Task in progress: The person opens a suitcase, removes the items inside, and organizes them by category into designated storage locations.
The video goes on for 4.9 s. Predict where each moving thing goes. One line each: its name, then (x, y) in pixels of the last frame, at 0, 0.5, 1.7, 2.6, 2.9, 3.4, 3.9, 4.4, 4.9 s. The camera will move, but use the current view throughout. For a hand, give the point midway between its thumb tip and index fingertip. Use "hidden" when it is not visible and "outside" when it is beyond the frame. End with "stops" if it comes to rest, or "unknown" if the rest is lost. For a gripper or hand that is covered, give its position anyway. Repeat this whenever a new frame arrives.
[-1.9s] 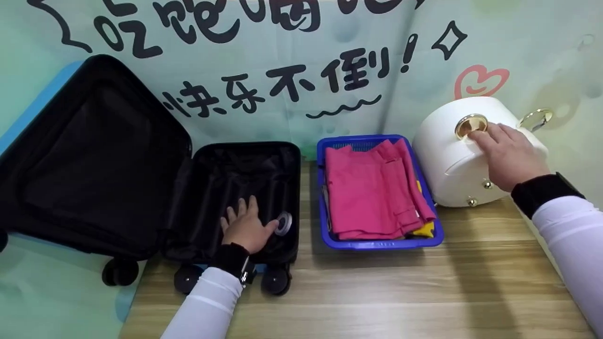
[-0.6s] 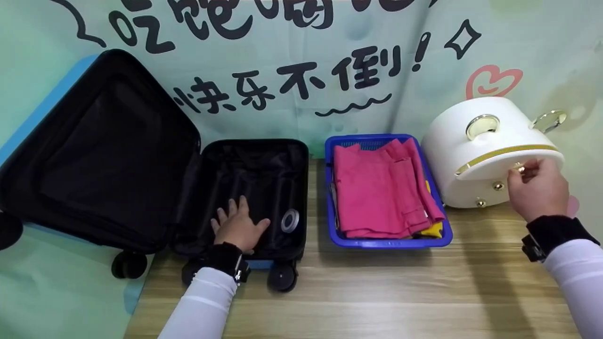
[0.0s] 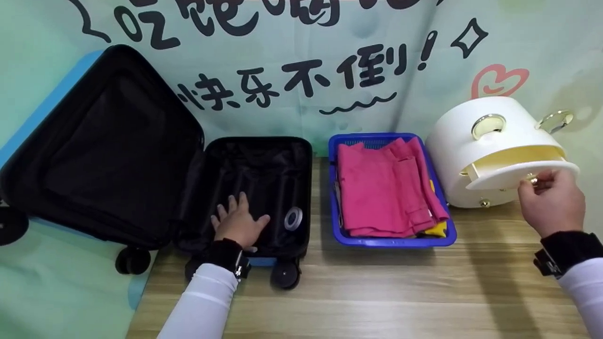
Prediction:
round silver-rimmed compact: (293, 218) (293, 218) (289, 221) (287, 227) (295, 217) (403, 162) (510, 147) (515, 156) (507, 168)
white half-round drawer with gold knob: (520, 170) (495, 179) stops
right hand: (526, 176) (508, 167) (290, 223) (290, 223) (296, 213) (396, 159) (498, 142) (511, 151) (507, 159)

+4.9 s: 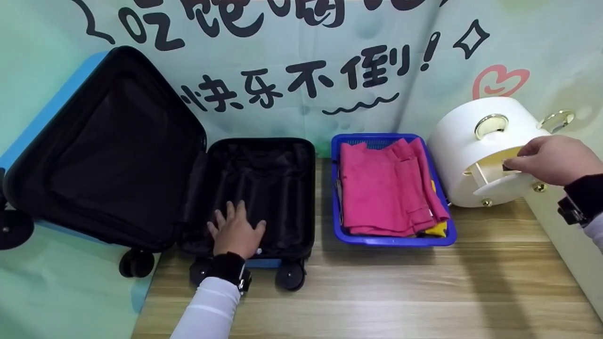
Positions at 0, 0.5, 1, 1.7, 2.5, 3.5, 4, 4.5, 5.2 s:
round silver-rimmed compact: (510, 167) (501, 170) (499, 167) (496, 164) (497, 166) (498, 161) (498, 161) hidden hidden
white half-round drawer with gold knob: (509, 179) (509, 179) (509, 179) (509, 179) (509, 179) (503, 176) (500, 166) (490, 160) (512, 160)
right hand: (510, 158) (504, 162) (501, 166) (500, 166) (498, 158) (490, 159) (487, 156) (487, 153) (499, 151)

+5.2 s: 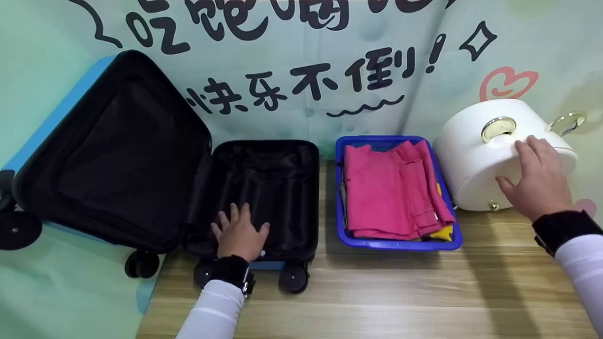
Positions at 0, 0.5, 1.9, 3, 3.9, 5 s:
white rectangular drawer with gold knob: (488, 186) (488, 186) (515, 190) (525, 198) (528, 200) (532, 202)
right hand: (507, 154) (513, 177) (511, 186) (522, 206) (528, 210) (539, 204)

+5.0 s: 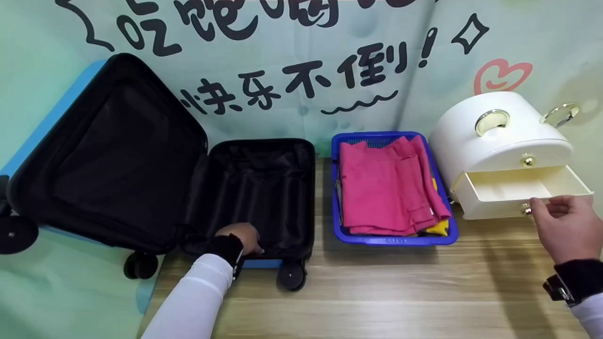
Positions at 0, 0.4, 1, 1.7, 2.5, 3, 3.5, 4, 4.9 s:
small reddish-brown bottle with white cap: (257, 251) (258, 250) (259, 242) (302, 200) (362, 212) (460, 179) (509, 184) (517, 188) (500, 195)
left hand: (260, 242) (256, 246) (254, 243) (306, 194) (353, 205) (291, 203) (266, 211) stops
right hand: (535, 196) (534, 196) (536, 195) (443, 173) (373, 202) (469, 172) (521, 174) (527, 177) (510, 180)

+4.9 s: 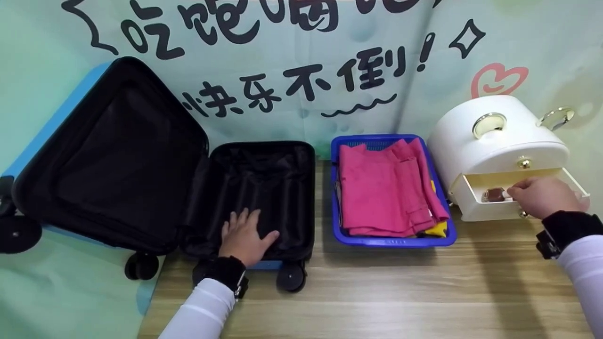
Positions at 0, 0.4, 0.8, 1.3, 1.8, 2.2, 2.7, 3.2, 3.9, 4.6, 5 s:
white rectangular drawer with gold knob: (514, 199) (514, 199) (514, 199) (514, 199) (514, 199) (517, 195) (514, 190) (510, 187) (503, 183) (498, 178) (488, 179)
right hand: (507, 183) (509, 182) (510, 182) (514, 179) (538, 188) (527, 198) (511, 196) (508, 187) (500, 180) (495, 177) (506, 165)

